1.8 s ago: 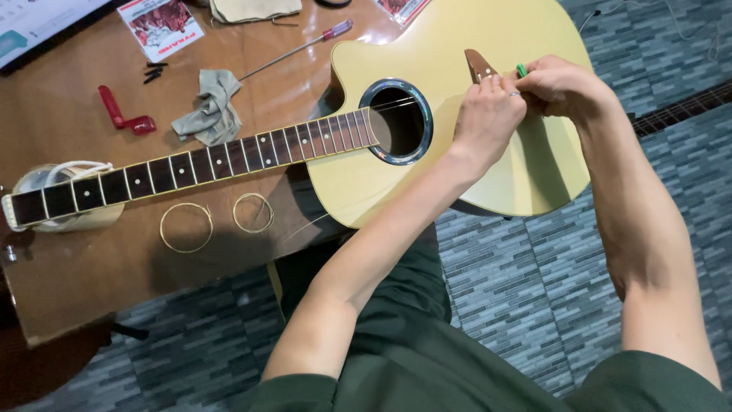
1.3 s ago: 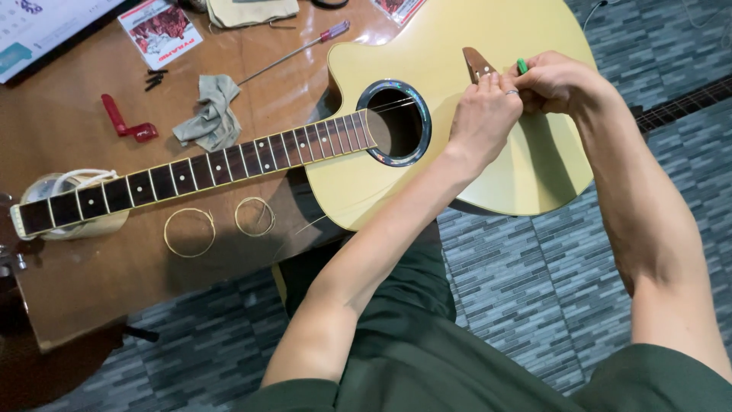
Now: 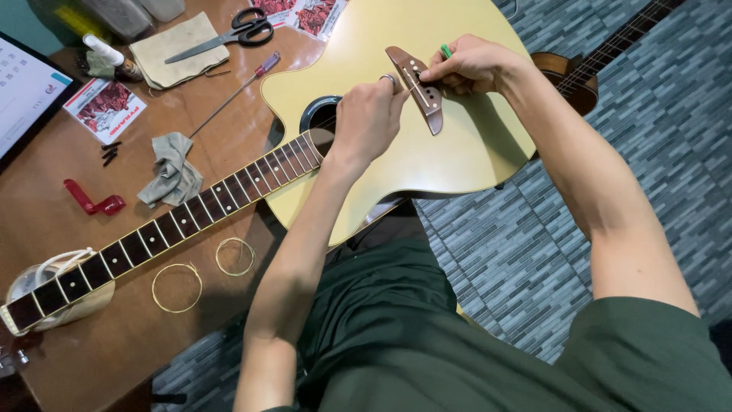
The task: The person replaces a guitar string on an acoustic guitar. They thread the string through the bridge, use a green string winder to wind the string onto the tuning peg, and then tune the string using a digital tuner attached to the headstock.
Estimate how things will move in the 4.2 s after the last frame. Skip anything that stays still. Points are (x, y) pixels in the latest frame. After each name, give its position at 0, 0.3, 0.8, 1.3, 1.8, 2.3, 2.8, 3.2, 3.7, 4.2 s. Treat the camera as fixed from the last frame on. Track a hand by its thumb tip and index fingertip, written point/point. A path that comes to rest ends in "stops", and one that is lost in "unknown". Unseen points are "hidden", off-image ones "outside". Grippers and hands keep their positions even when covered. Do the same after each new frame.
small green-handled tool: (446, 51) (445, 50) (445, 56) hidden hidden hidden (201, 104) (152, 101) (177, 127) (177, 127)
bronze guitar string: (323, 124) (314, 126) (231, 216) (204, 214) (221, 188) (216, 189) (222, 188) (199, 199) (188, 234) (179, 220)
left hand: (405, 92)/(388, 105) (307, 129)/(310, 134) (61, 298)/(70, 299) unknown
right hand: (419, 79)/(440, 76) (424, 73)/(437, 74) (423, 74)/(435, 78) (416, 74)/(435, 75) (449, 36)/(440, 40) (461, 25)/(453, 29) (215, 98)/(209, 98) (156, 112)/(154, 104) outside outside

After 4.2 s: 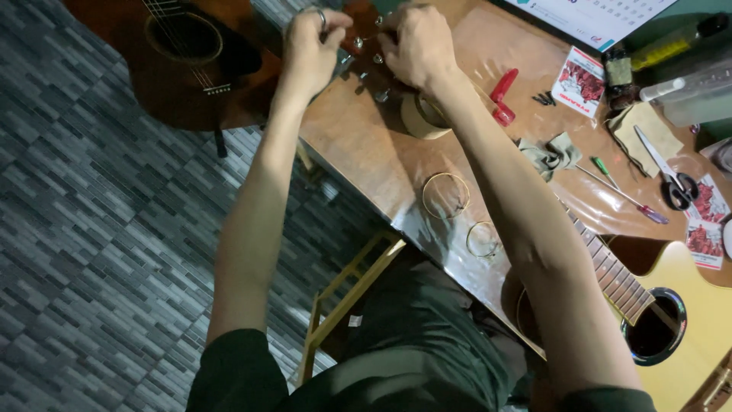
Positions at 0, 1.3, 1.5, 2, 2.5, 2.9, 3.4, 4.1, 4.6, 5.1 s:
bronze guitar string: (578, 227) (528, 161) (526, 161) (524, 159) (527, 159) (471, 132) (498, 172) (542, 186) (546, 196) (561, 212)
left hand: (345, 28)/(353, 20) (353, 43)/(357, 37) (353, 43)/(356, 36) (353, 42)/(356, 37) (355, 41)/(353, 40) (342, 39)/(340, 45) (338, 35)/(338, 39) (335, 34)/(334, 39) (345, 44)/(346, 40) (433, 175)/(434, 181)
right hand: (384, 36)/(383, 32) (383, 39)/(384, 46) (381, 37)/(383, 41) (382, 39)/(381, 44) (379, 44)/(363, 45) (394, 47)/(389, 47) (459, 101)/(452, 89) (459, 112)/(457, 92) (468, 135)/(457, 92) (448, 139)/(449, 87)

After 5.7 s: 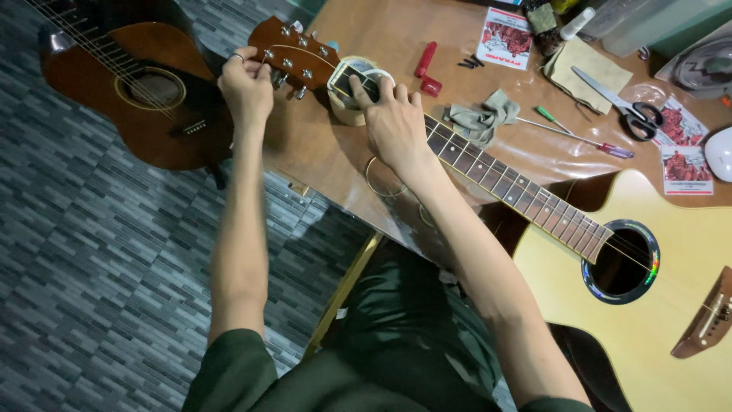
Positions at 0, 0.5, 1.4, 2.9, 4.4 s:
red string winder: (426, 69) (426, 69) (432, 84) (252, 73) (251, 75)
left hand: (263, 65)/(257, 50) (261, 68)/(263, 64) (440, 76)/(444, 78) (238, 76)/(239, 75) (240, 82)/(246, 78)
right hand: (372, 111)/(353, 75) (376, 111)/(355, 73) (372, 122)/(366, 107) (377, 118)/(349, 75) (379, 113)/(351, 73)

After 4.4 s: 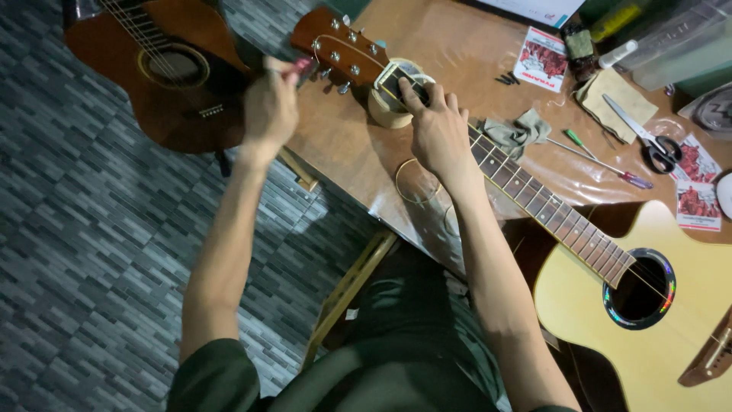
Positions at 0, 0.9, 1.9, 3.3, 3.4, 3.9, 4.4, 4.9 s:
red string winder: (300, 69) (301, 70) (279, 57) (305, 69) (284, 33) (286, 63) (299, 79) (307, 85)
left hand: (289, 75)/(296, 71) (293, 74)/(293, 76) (274, 57)/(275, 56) (300, 78)/(302, 78) (268, 47)/(272, 47) (295, 67)/(291, 58) (304, 85)/(294, 69) (321, 92)/(301, 79)
right hand: (425, 120)/(402, 78) (416, 121)/(404, 83) (325, 48)/(331, 33) (419, 114)/(418, 85) (420, 115)/(419, 86) stops

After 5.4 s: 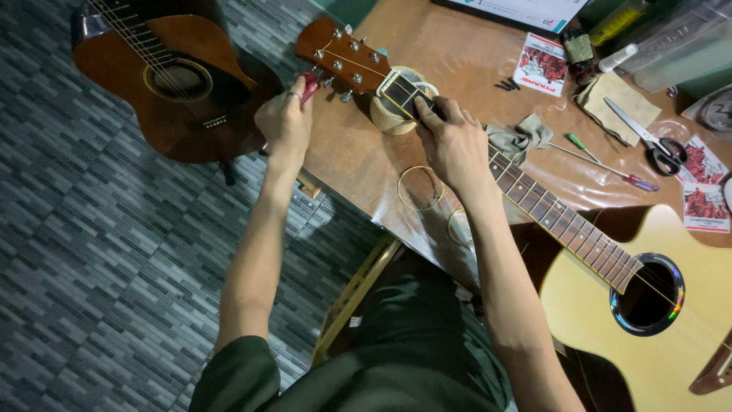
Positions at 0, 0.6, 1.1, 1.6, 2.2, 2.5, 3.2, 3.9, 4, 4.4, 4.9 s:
red string winder: (309, 87) (312, 79) (297, 69) (305, 81) (297, 72) (309, 86) (310, 78) (310, 81) (315, 81) (306, 89) (303, 86)
bronze guitar string: (520, 187) (520, 184) (519, 188) (518, 183) (518, 185) (519, 184) (520, 184) (514, 186) (503, 185) (485, 174) (512, 189)
left hand: (309, 91)/(305, 84) (306, 92)/(309, 89) (287, 73)/(290, 71) (305, 95)/(301, 93) (292, 77)/(294, 77) (311, 101)/(308, 99) (312, 93)/(310, 87) (303, 94)/(301, 97) (321, 99)/(313, 100) (305, 99)/(302, 99) (294, 91)/(292, 94)

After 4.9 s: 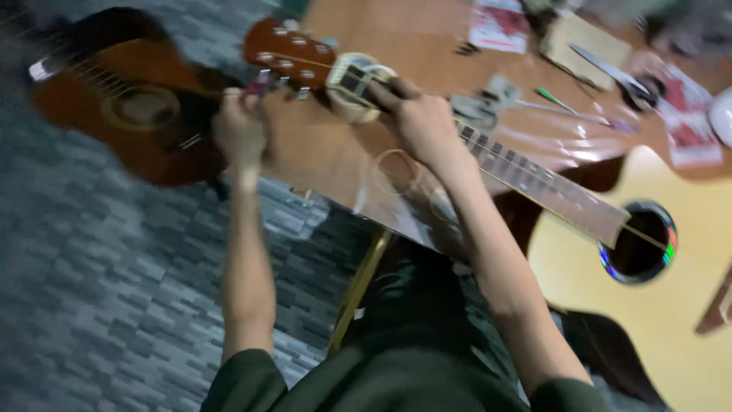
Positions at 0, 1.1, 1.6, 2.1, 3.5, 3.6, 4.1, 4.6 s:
red string winder: (256, 89) (254, 106) (260, 104) (261, 93) (254, 89) (260, 85) (248, 84) (238, 83)
left hand: (248, 96)/(248, 99) (262, 104)/(250, 111) (268, 109)/(259, 109) (267, 112)/(262, 108) (252, 104)/(249, 104) (267, 105)/(263, 105) unknown
right hand: (380, 117)/(368, 89) outside outside (493, 187)/(509, 138) (429, 149)/(421, 117) (464, 167)/(458, 138) (532, 215)/(550, 177) (676, 279)/outside

